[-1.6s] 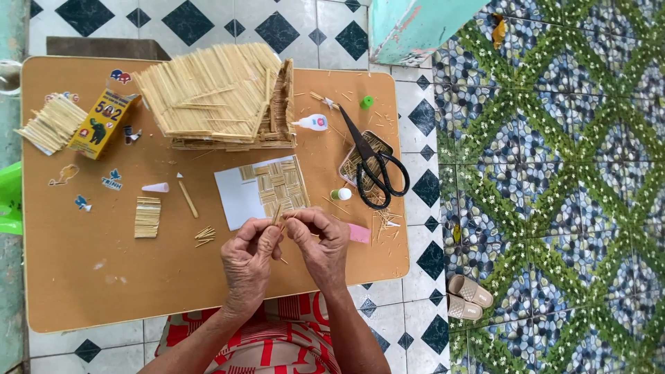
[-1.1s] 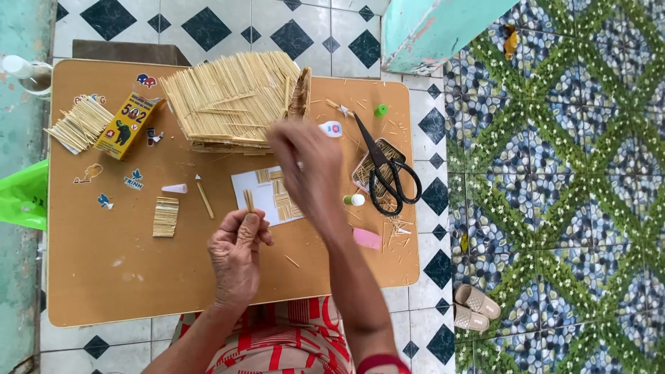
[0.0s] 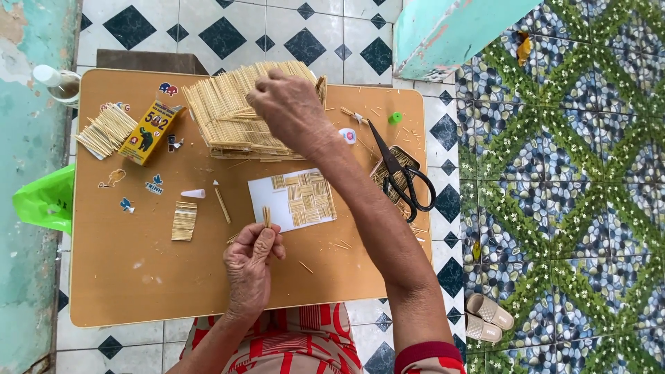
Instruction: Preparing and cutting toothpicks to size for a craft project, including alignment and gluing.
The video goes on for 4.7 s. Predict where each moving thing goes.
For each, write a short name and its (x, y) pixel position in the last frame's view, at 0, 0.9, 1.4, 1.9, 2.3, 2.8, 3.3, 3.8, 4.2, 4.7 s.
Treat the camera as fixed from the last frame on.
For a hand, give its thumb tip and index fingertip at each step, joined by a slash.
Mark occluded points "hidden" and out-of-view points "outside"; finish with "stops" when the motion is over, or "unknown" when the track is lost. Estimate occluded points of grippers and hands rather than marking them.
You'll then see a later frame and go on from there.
small bunch of toothpicks: (267, 217) (321, 255) (323, 251) (331, 253) (334, 260) (332, 248) (343, 250) (343, 255) (349, 254) (326, 235)
left hand: (269, 233)/(275, 228) (322, 258)/(326, 252) (315, 253)/(321, 249) (330, 261)/(332, 247) (336, 261)/(336, 252) (321, 252)/(329, 242) (339, 261)/(343, 258) (344, 270)/(349, 261) (344, 267)/(352, 265) (323, 245)/(324, 245)
right hand: (262, 105)/(265, 104) (316, 258)/(317, 249) (327, 252)/(326, 244) (332, 254)/(331, 249) (332, 261)/(337, 255) (332, 254)/(334, 249) (338, 252)/(336, 249) (344, 254)/(343, 253) (347, 254)/(346, 253) (389, 245)/(390, 237)

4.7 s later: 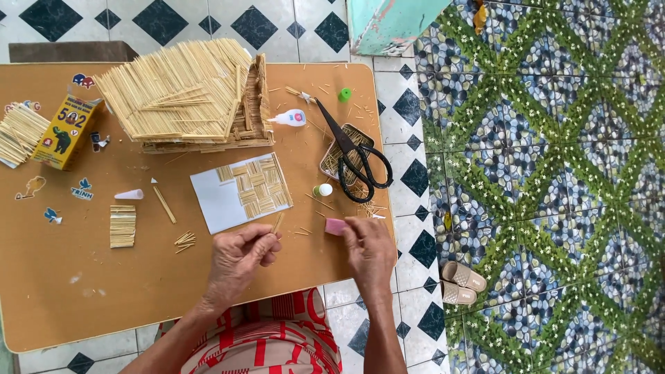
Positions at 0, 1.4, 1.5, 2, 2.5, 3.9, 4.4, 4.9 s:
pink sanding block: (337, 226) (338, 174) (371, 157) (364, 192) (340, 211) (337, 132) (269, 163) (316, 131)
small bunch of toothpicks: (277, 224) (332, 187) (345, 188) (340, 217) (336, 233) (312, 160) (289, 151) (273, 149)
left hand: (275, 236)/(277, 234) (329, 193)/(329, 191) (338, 194)/(337, 195) (325, 222)/(327, 230) (321, 236)/(324, 244) (295, 172)/(305, 186) (283, 153)/(292, 184) (258, 161)/(271, 174)
right hand: (346, 227)/(347, 219) (333, 178)/(344, 170) (368, 162)/(378, 158) (364, 193)/(358, 192) (330, 234)/(330, 224) (327, 154)/(327, 141) (285, 174)/(273, 168) (313, 131)/(311, 127)

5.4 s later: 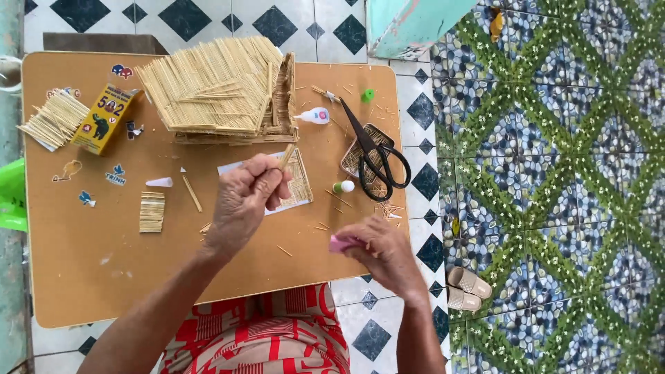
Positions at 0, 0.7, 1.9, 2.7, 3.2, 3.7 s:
small bunch of toothpicks: (286, 158) (311, 200) (296, 213) (325, 236) (324, 235) (322, 230)
left hand: (282, 171)/(290, 179) (306, 210)/(316, 215) (297, 225)/(306, 224) (321, 249)/(328, 256) (320, 246)/(326, 257) (318, 245)/(328, 250)
right hand: (345, 251)/(338, 238) (325, 213)/(328, 204) (365, 224)/(361, 231) (361, 223)/(358, 231) (363, 221)/(361, 237) (370, 223)/(366, 230)

